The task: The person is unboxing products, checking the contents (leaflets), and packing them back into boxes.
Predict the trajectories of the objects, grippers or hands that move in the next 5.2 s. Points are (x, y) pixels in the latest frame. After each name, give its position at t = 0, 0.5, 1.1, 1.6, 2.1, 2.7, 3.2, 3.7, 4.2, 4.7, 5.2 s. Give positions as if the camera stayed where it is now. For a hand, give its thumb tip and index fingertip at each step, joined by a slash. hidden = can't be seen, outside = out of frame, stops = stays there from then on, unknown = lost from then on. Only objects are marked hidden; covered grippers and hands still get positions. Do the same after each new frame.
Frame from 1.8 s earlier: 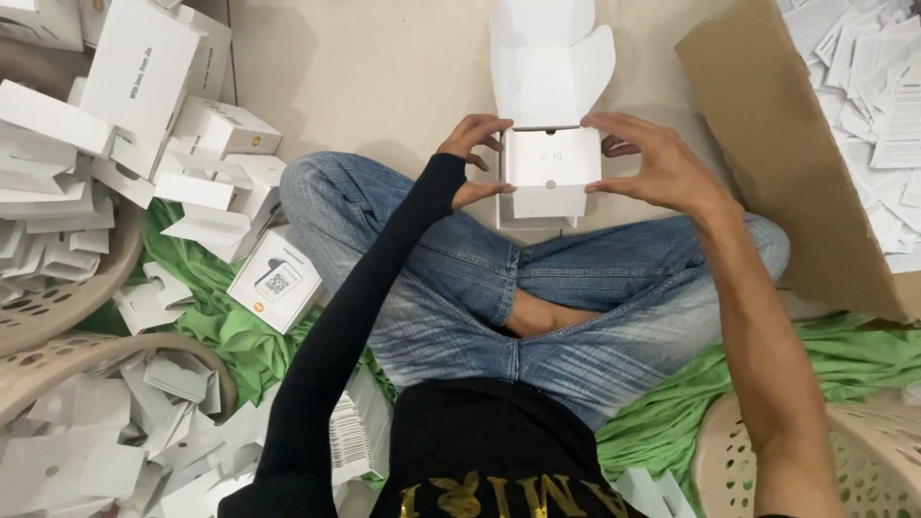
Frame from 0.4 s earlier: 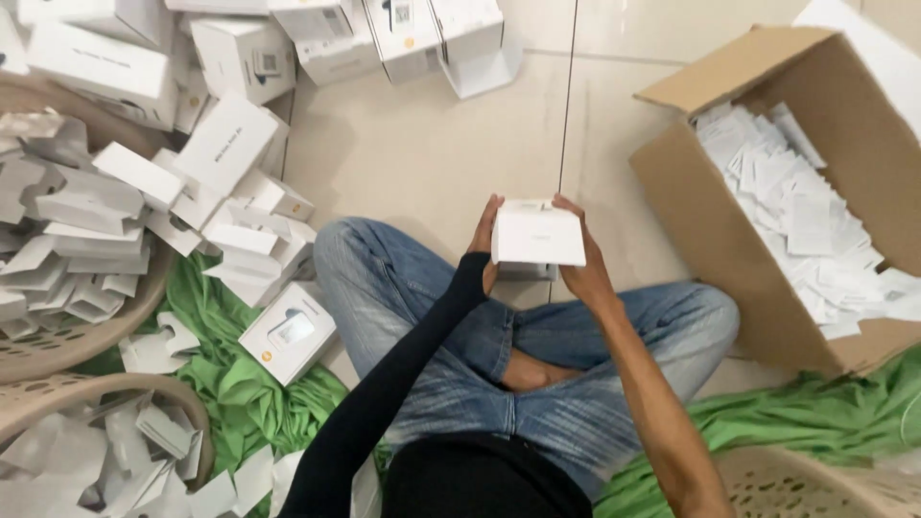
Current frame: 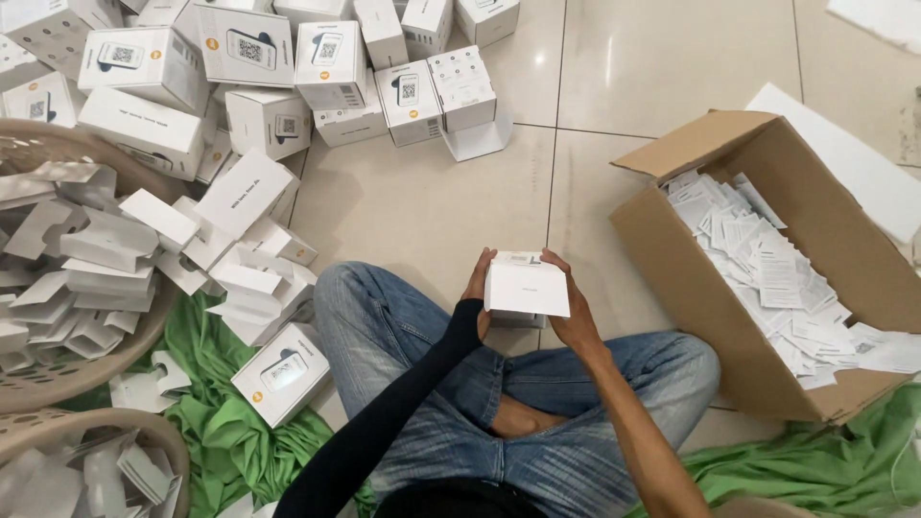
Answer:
white product box with QR picture: (521, 288) (527, 297) (570, 79) hidden hidden hidden hidden hidden hidden hidden hidden
white product box with QR picture: (410, 101) (410, 101) (410, 101) (415, 95) (410, 99) (503, 261) (520, 278) (520, 297) (519, 297) (529, 278) (518, 289)
white product box with printed icons: (463, 89) (463, 89) (463, 89) (463, 89) (463, 89) (463, 89) (463, 89) (463, 89) (511, 156) (367, 181) (367, 181)
left hand: (502, 286)/(488, 249) (463, 333)/(510, 290) (539, 224)/(549, 167) (429, 109)/(411, 71) (423, 103)/(395, 75) (486, 260)/(463, 243) (500, 298)/(479, 306) (497, 318)/(477, 309) (495, 340)/(471, 314) (503, 252)/(477, 218) (567, 271)/(582, 230)
right hand: (538, 293)/(543, 255) (582, 326)/(551, 284) (549, 235)/(568, 197) (445, 243)/(444, 208) (453, 268)/(452, 238) (522, 281)/(543, 263) (536, 301)/(550, 281) (571, 311)/(558, 296) (547, 174)/(569, 156) (567, 293)/(569, 273) (705, 279)/(706, 264)

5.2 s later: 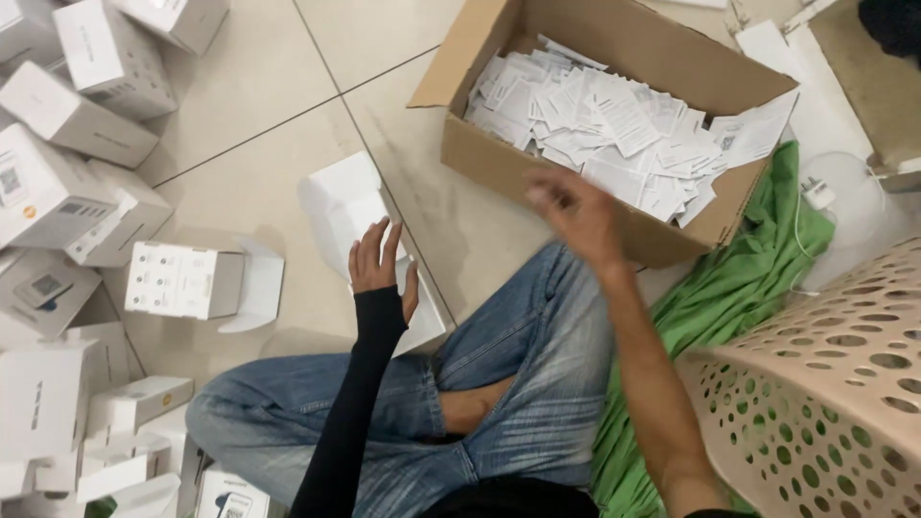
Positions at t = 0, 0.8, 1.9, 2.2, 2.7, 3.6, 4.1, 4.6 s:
white Jio leaflet: hidden (584, 83) (535, 67) (551, 90) (404, 310) (271, 439) hidden hidden
white Jio leaflet: hidden (624, 81) (616, 118) stops
folded white cardboard tray insert: (137, 487) (137, 487) (137, 487) (137, 487) (137, 487) (96, 515) (247, 470) (374, 316)
left hand: (414, 265)/(398, 221) (586, 68)/(568, 50) (533, 59)/(530, 53) (546, 81)/(547, 70) (404, 304)/(389, 283) outside (223, 480)/(208, 453) (366, 313)/(360, 297)
right hand: (539, 196)/(533, 179) (618, 81)/(613, 75) (644, 115)/(635, 94) (636, 101)/(645, 74) (442, 286)/(435, 261) (126, 510)/outside (280, 450)/(241, 421) (395, 307)/(387, 283)

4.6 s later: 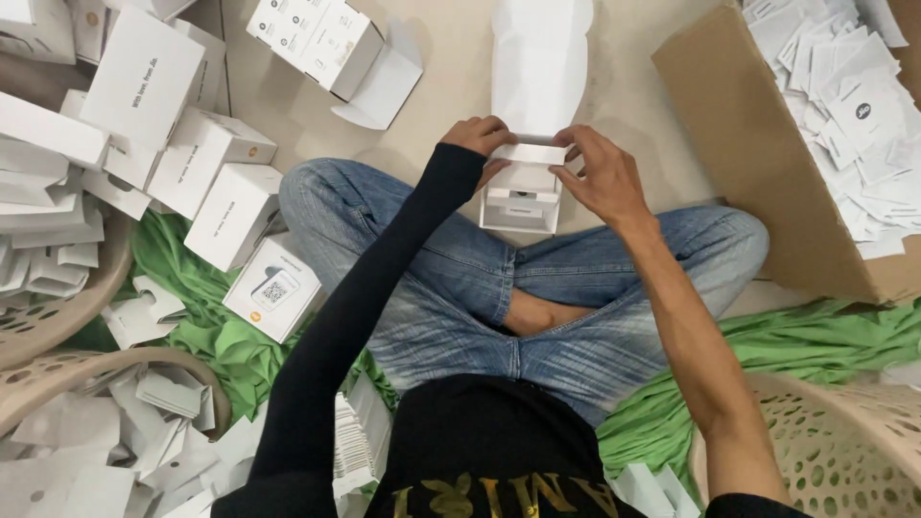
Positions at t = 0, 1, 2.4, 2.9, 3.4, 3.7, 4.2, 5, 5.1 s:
white product box with QR picture: (524, 191) (524, 191) (524, 191) (524, 191) (538, 163) (543, 148) (555, 148) (541, 187) (547, 170)
folded white cardboard tray insert: (525, 173) (389, 324) hidden hidden hidden hidden hidden hidden hidden
white notched cardboard cover insert: hidden (277, 399) (555, 168) (552, 142) (549, 139) (549, 139) hidden hidden hidden
left hand: (507, 165)/(511, 144) (262, 397)/(251, 394) (512, 201)/(516, 121) (517, 174)/(517, 106) (528, 80)/(521, 54) (517, 103)/(520, 49) (530, 145)/(511, 89) (443, 186)/(514, 161) (446, 168)/(518, 142)
right hand: (550, 174)/(558, 145) (265, 397)/(250, 396) (594, 211)/(605, 137) (588, 178)/(598, 111) (593, 103)/(629, 57) (599, 108)/(612, 79) (576, 144)/(585, 106) (584, 218)/(572, 154) (596, 199)/(577, 143)

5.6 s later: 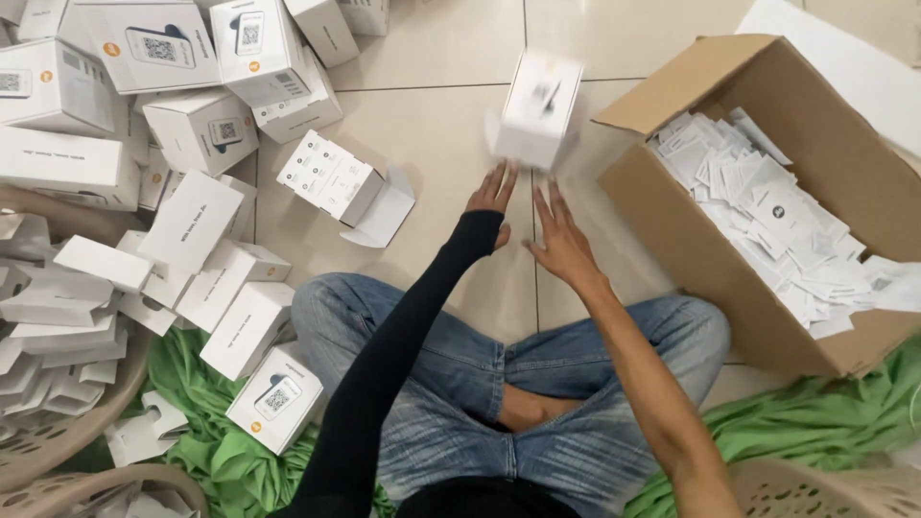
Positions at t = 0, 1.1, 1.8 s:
white product box with printed icons: (331, 177) (468, 255) (516, 301)
left hand: (509, 229)/(511, 175) (455, 254)/(457, 229) (463, 278)/(463, 267)
right hand: (522, 252)/(525, 209) (565, 213)/(580, 180) (503, 343)/(474, 333)

